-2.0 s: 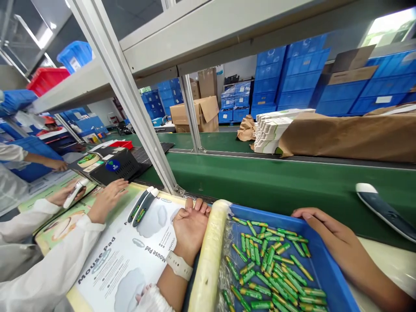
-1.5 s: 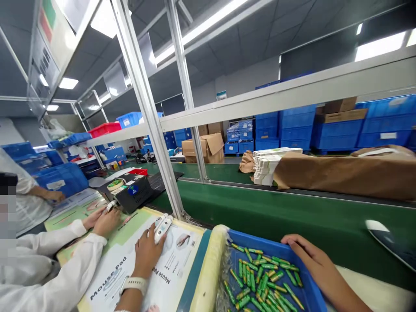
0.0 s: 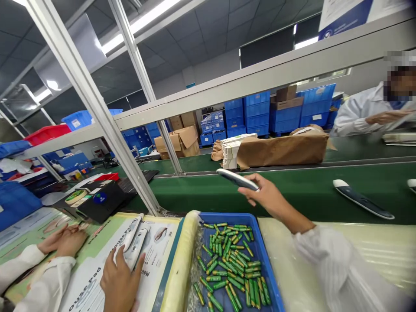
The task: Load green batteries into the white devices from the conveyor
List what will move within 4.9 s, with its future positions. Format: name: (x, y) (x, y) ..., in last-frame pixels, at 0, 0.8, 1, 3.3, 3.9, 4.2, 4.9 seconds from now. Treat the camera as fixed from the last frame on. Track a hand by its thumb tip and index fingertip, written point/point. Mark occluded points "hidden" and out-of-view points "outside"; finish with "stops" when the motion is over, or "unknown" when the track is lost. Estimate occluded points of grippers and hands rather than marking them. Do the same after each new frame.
white and navy thermometer: (238, 179) (270, 200) (273, 200) (398, 205) stops
white and navy thermometer: (135, 247) (149, 243) (153, 242) (337, 205) stops
white and navy thermometer: (130, 234) (130, 234) (130, 234) (195, 281) (229, 200) (271, 179) (265, 201)
right hand: (239, 189)/(245, 182) (262, 191)/(269, 189) (263, 189)/(267, 186) (216, 306)/(205, 276) (224, 210)/(229, 198) (265, 179)/(269, 185) (260, 198)/(260, 194)

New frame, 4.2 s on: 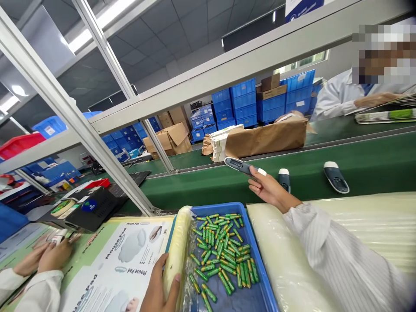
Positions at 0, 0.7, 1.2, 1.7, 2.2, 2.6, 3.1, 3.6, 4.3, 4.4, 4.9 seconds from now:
white and navy thermometer: (244, 167) (248, 188) (378, 176) stops
white and navy thermometer: hidden hidden hidden hidden (125, 244) (125, 244) (145, 244) (182, 278) (241, 173) (254, 175) (251, 182)
white and navy thermometer: hidden hidden hidden hidden (119, 241) (119, 241) (119, 241) (119, 241) (150, 247) (152, 247) (161, 257)
left hand: (173, 272)/(167, 258) (172, 271)/(167, 257) (174, 271)/(169, 257) (175, 272)/(169, 256) (174, 272)/(169, 256) (143, 244)/(130, 236) (142, 251)/(142, 241) (178, 286)/(171, 258) (154, 260)/(144, 252) (152, 260)/(146, 252) unknown
right hand: (248, 168)/(254, 173) (248, 186)/(248, 183) (236, 195)/(233, 201) (235, 198)/(234, 205) (235, 199)/(234, 205) (234, 198)/(233, 205) (235, 196)/(232, 202) (206, 258)/(200, 253) (246, 170)/(250, 174) (258, 164)/(257, 170) (250, 188)/(252, 180)

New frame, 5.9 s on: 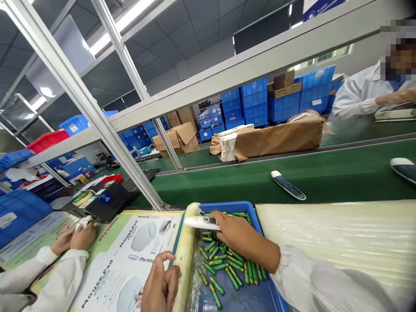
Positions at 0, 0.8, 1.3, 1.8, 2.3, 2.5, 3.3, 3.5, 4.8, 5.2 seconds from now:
white and navy thermometer: (203, 223) (265, 187) (292, 185) stops
white and navy thermometer: hidden hidden (146, 227) (171, 235) (224, 194) (203, 218) (264, 186) (267, 186) (309, 185) (309, 185)
white and navy thermometer: hidden hidden (148, 227) (148, 227) (148, 227) (148, 227) (184, 222) (213, 232) hidden (260, 181)
left hand: (160, 252)/(175, 258) (177, 256)/(180, 260) (152, 229)/(143, 225) (165, 248)/(163, 236) (170, 259)/(166, 238) (166, 255)/(167, 239) (168, 232)/(173, 234) (188, 237)/(193, 237) (178, 235)/(189, 247) (186, 238)/(195, 251)
right hand: (221, 230)/(212, 217) (260, 185)/(264, 177) (262, 181)/(260, 177) (227, 205)/(222, 188) (220, 212)/(218, 209) (223, 224)/(217, 213) (260, 188)/(259, 179) (258, 181)/(255, 175) unknown

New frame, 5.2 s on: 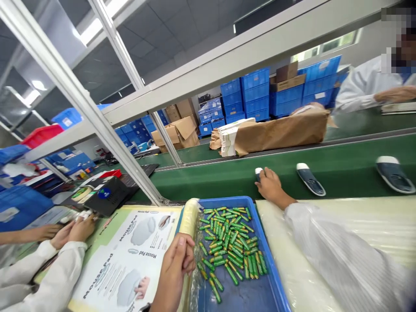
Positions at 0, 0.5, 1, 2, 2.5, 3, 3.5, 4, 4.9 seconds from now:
white and navy thermometer: (259, 176) (356, 171) stops
white and navy thermometer: hidden hidden hidden hidden (130, 224) (141, 226) (159, 237) (196, 276) (257, 181)
left hand: (184, 236)/(193, 247) (204, 251)/(190, 264) (204, 266)/(192, 270) (202, 270)/(193, 273) (149, 227)/(147, 235) (141, 234)/(139, 227) (155, 251)/(154, 241) (181, 294)/(196, 270) (166, 254)/(157, 239)
right hand: (254, 181)/(256, 170) (241, 192)/(239, 192) (240, 191)/(238, 193) (243, 193)/(240, 195) (243, 192)/(240, 195) (242, 191)/(241, 194) (237, 179)/(234, 182) (216, 276)/(208, 269) (253, 167)/(252, 173)

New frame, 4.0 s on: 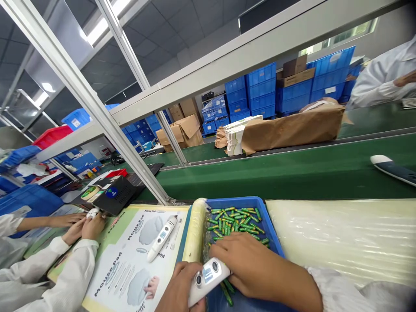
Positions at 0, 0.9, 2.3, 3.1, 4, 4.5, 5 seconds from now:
white and navy thermometer: (208, 279) (273, 182) (328, 176) stops
white and navy thermometer: (162, 238) (162, 238) (221, 198) (393, 170) stops
white and navy thermometer: hidden hidden (147, 223) (157, 227) (245, 171) (267, 178) (324, 175)
white and navy thermometer: hidden hidden (141, 222) (141, 222) (140, 226) (144, 227) (168, 218)
left hand: (191, 295)/(206, 271) (175, 254)/(166, 239) (165, 237)/(152, 227) (154, 236)/(152, 226) (140, 236)/(133, 230) (143, 240)/(139, 233) unknown
right hand: (227, 278)/(219, 271) (264, 167)/(262, 172) (233, 207)/(228, 188) (252, 178)/(251, 167) (249, 177)/(252, 173) (256, 176)/(265, 172) (234, 209)/(227, 187)

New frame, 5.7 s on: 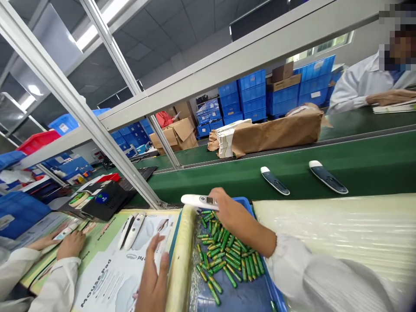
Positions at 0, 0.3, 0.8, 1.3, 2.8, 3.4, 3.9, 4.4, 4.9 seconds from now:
white and navy thermometer: (200, 202) (236, 178) (252, 181) (343, 171) stops
white and navy thermometer: (135, 231) (133, 226) (147, 232) (196, 259) (256, 180) (284, 178) stops
white and navy thermometer: (125, 232) (125, 232) (125, 232) (125, 232) (200, 253) (198, 219) (254, 175) (258, 182) (262, 184)
white and navy thermometer: hidden hidden hidden hidden (129, 232) (129, 232) (146, 235) (157, 238) (199, 262)
left hand: (161, 251)/(157, 234) (141, 229)/(133, 224) (140, 245)/(144, 237) (182, 277)/(185, 254) (181, 269)/(183, 247) (175, 265)/(164, 243) unknown
right hand: (218, 210)/(206, 201) (238, 174)/(240, 172) (251, 183)/(249, 174) (216, 256)/(205, 250) (250, 179)/(244, 174) (217, 212)/(208, 195) (248, 166)/(250, 168) (254, 173)/(254, 170) (218, 262)/(210, 255)

